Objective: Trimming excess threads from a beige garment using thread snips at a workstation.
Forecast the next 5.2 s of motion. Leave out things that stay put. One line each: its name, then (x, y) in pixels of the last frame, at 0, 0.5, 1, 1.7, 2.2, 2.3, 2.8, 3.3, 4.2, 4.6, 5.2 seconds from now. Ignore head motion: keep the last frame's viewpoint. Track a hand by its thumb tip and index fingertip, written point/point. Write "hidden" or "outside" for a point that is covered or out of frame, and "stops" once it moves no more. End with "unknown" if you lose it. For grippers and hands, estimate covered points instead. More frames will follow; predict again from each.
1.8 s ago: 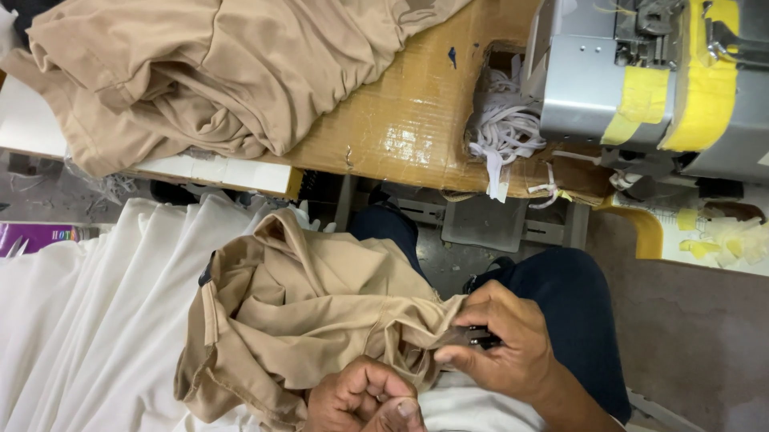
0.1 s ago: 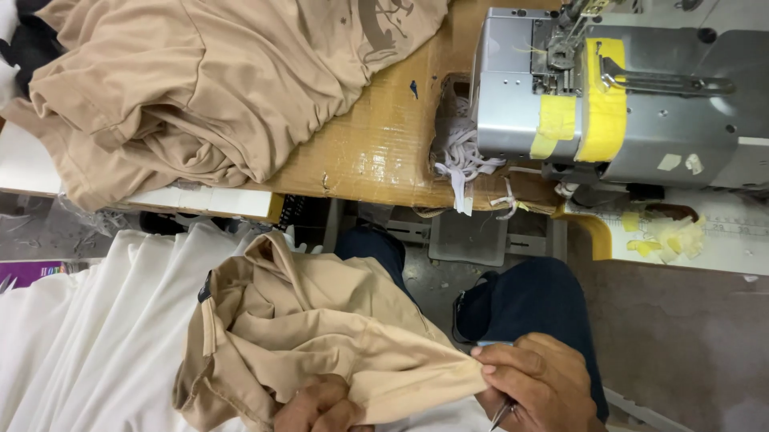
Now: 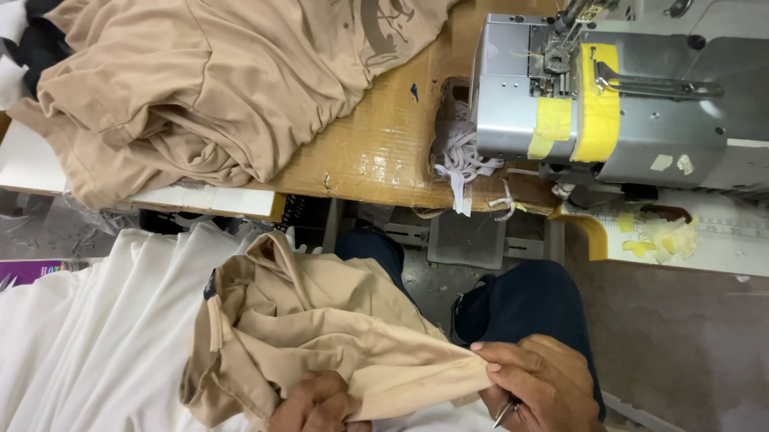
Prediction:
beige t-shirt: (318, 336) (383, 346) (461, 198) (446, 179) (439, 197) (437, 203) (442, 209) (435, 216) (420, 236) (414, 240) (412, 235)
black metal thread snips: (505, 410) (554, 423) (606, 239) (595, 219) (588, 208) (591, 204) (589, 202) (590, 199) (589, 202) (605, 212) (589, 191)
left hand: (311, 383)/(329, 393) (381, 323)/(376, 316) (535, 68)/(516, 74) (552, 18)/(527, 20) (543, 23)/(551, 15) (537, 18)/(558, 9) (531, 34)/(526, 26) (527, 58)/(530, 37) (518, 105)/(530, 101) (519, 104)/(530, 100) (517, 92)/(528, 88)
right hand: (487, 383)/(495, 370) (532, 406)/(498, 364) (576, 219)/(555, 223) (562, 187)/(572, 238) (558, 178)/(541, 200) (560, 173)/(541, 197) (556, 171)/(540, 196) (552, 172)/(542, 198) (548, 175)/(543, 182) (557, 175)/(574, 170) (570, 167)/(564, 142)

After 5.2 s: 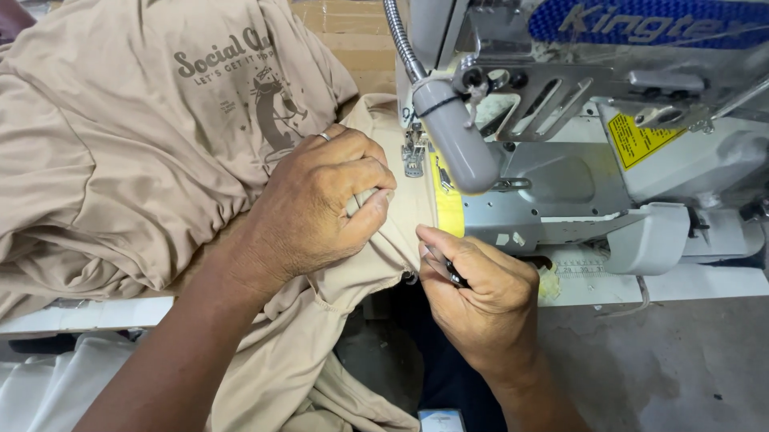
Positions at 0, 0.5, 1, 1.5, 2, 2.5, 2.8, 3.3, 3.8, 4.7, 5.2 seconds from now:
beige t-shirt: (306, 330) (304, 320) (305, 305) (325, 275) (336, 264) (333, 267) (330, 271) (285, 283) (309, 360) (331, 345) (305, 355)
black metal thread snips: (449, 269) (436, 269) (430, 266) (425, 257) (429, 255) (431, 259) (438, 274) (471, 319) (426, 365) (439, 343) (418, 335)
left hand: (381, 193)/(389, 190) (380, 186)/(385, 187) (380, 179)/(384, 177) (376, 166)/(380, 158) (375, 162)/(377, 155) (374, 165)/(378, 157) (373, 164)/(373, 161) (276, 186)/(269, 179) (299, 375)/(296, 363) (389, 407)/(387, 376) (372, 398)/(378, 388)
right hand: (434, 249)/(423, 232) (425, 251)/(420, 228) (428, 245)/(419, 222) (424, 244)/(419, 213) (430, 238)/(418, 207) (433, 236)/(420, 209) (430, 246)/(423, 217) (447, 304)/(453, 282) (395, 356)/(398, 313) (410, 343)/(408, 355) (385, 337)/(388, 347)

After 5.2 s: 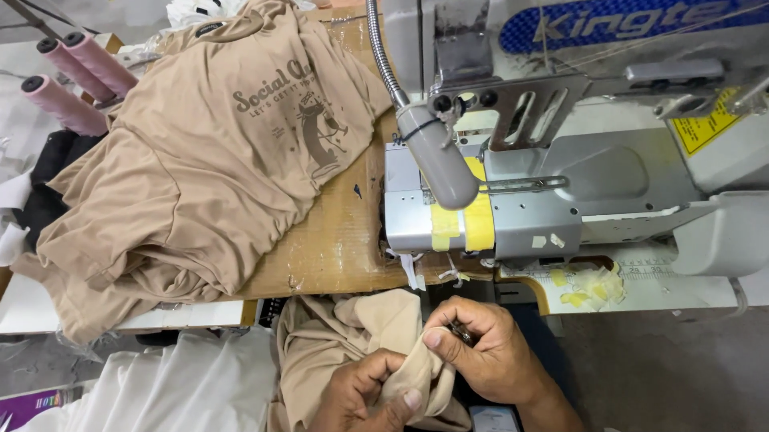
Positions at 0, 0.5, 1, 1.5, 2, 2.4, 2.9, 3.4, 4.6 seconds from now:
beige t-shirt: (354, 348) (354, 355) (352, 361) (352, 364) (350, 366) (347, 368) (346, 369) stops
black metal thread snips: (461, 332) (462, 366) (437, 389) (436, 392) (449, 400) (428, 400) (426, 400) (425, 402) (419, 406)
left hand: (417, 391)/(424, 382) (402, 390)/(411, 384) (398, 396)/(414, 391) (399, 398)/(414, 392) (398, 398)/(413, 401) (397, 402)/(413, 398) (398, 404)/(414, 402) (401, 403)/(415, 402) (383, 404)/(394, 404)
right hand: (427, 333)/(432, 343) (445, 375)/(435, 330) (424, 394)/(426, 365) (420, 397)/(423, 367) (429, 404)/(431, 374) (412, 401)/(417, 374) (413, 404)/(418, 376) (411, 404)/(415, 379) (408, 414)/(407, 374)

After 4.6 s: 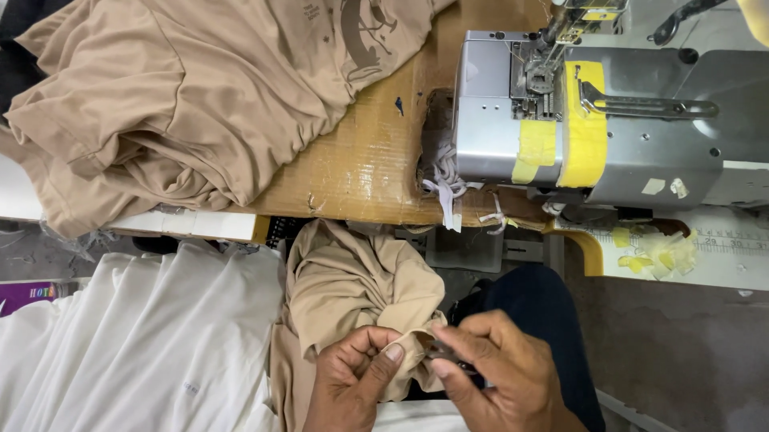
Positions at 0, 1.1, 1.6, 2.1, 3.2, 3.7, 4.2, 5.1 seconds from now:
black metal thread snips: (452, 356) (442, 355) (495, 372) (463, 406) (452, 404) (506, 369) (453, 386) (470, 343)
left hand: (402, 346)/(412, 347) (404, 345)/(410, 346) (403, 342)/(410, 348) (366, 343)/(368, 331) (410, 391)/(406, 332) (402, 391)/(384, 321) (383, 371)/(381, 343) (437, 386)/(433, 379)
right hand: (439, 362)/(440, 321) (424, 355)/(433, 325) (469, 391)/(465, 337) (433, 373)/(430, 373) (436, 385)/(422, 376) (469, 376)/(462, 336) (419, 378)/(413, 367) (442, 347)/(449, 373)

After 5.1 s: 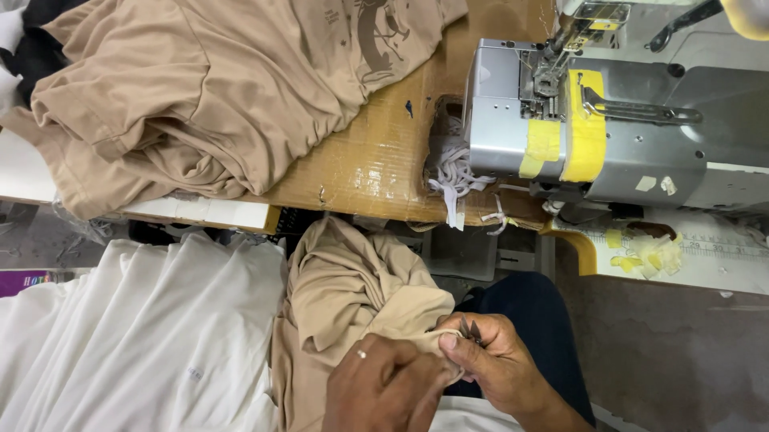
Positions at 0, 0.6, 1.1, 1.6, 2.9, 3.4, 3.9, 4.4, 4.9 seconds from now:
black metal thread snips: (470, 334) (479, 321) (483, 315) (483, 317) (471, 424) (451, 358) (443, 366) (454, 364) (452, 366)
left hand: (441, 368)/(437, 362) (385, 351)/(377, 341) (408, 339)/(410, 341) (419, 343)/(423, 360) (396, 337)/(398, 363) (392, 348)/(402, 353) (395, 356)/(407, 359) (392, 361)/(404, 363) (401, 362)/(417, 363)
right hand: (444, 337)/(449, 363) (455, 327)/(453, 349) (461, 321)/(459, 337) (459, 326)/(458, 345) (433, 407)/(449, 417) (433, 367)/(431, 335) (419, 374)/(428, 350) (435, 372)/(442, 350) (432, 368)/(436, 354)

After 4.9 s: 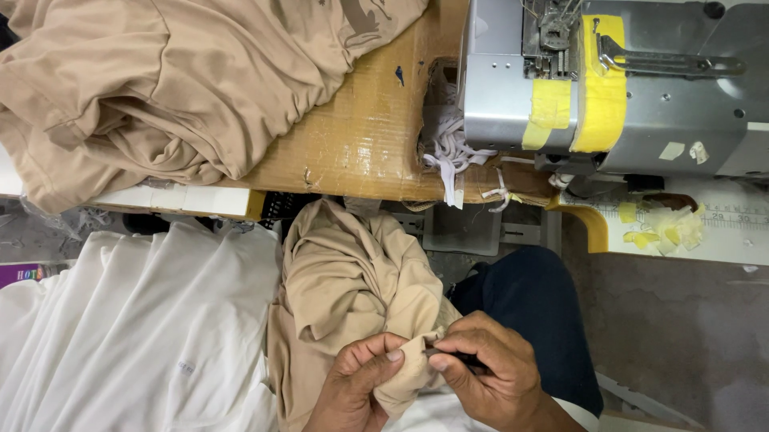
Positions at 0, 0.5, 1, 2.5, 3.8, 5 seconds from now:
black metal thread snips: (454, 356) (452, 358) (502, 355) (489, 374) (468, 350) (476, 359)
left hand: (401, 351)/(418, 351) (405, 350)/(419, 353) (407, 351)/(411, 356) (417, 334)/(387, 374) (424, 339)/(421, 377) (419, 340)/(388, 380)
right hand: (433, 359)/(438, 344) (430, 365)/(448, 342) (458, 351)/(468, 365) (458, 396)/(463, 339) (449, 348)/(459, 321) (449, 354)/(459, 325)

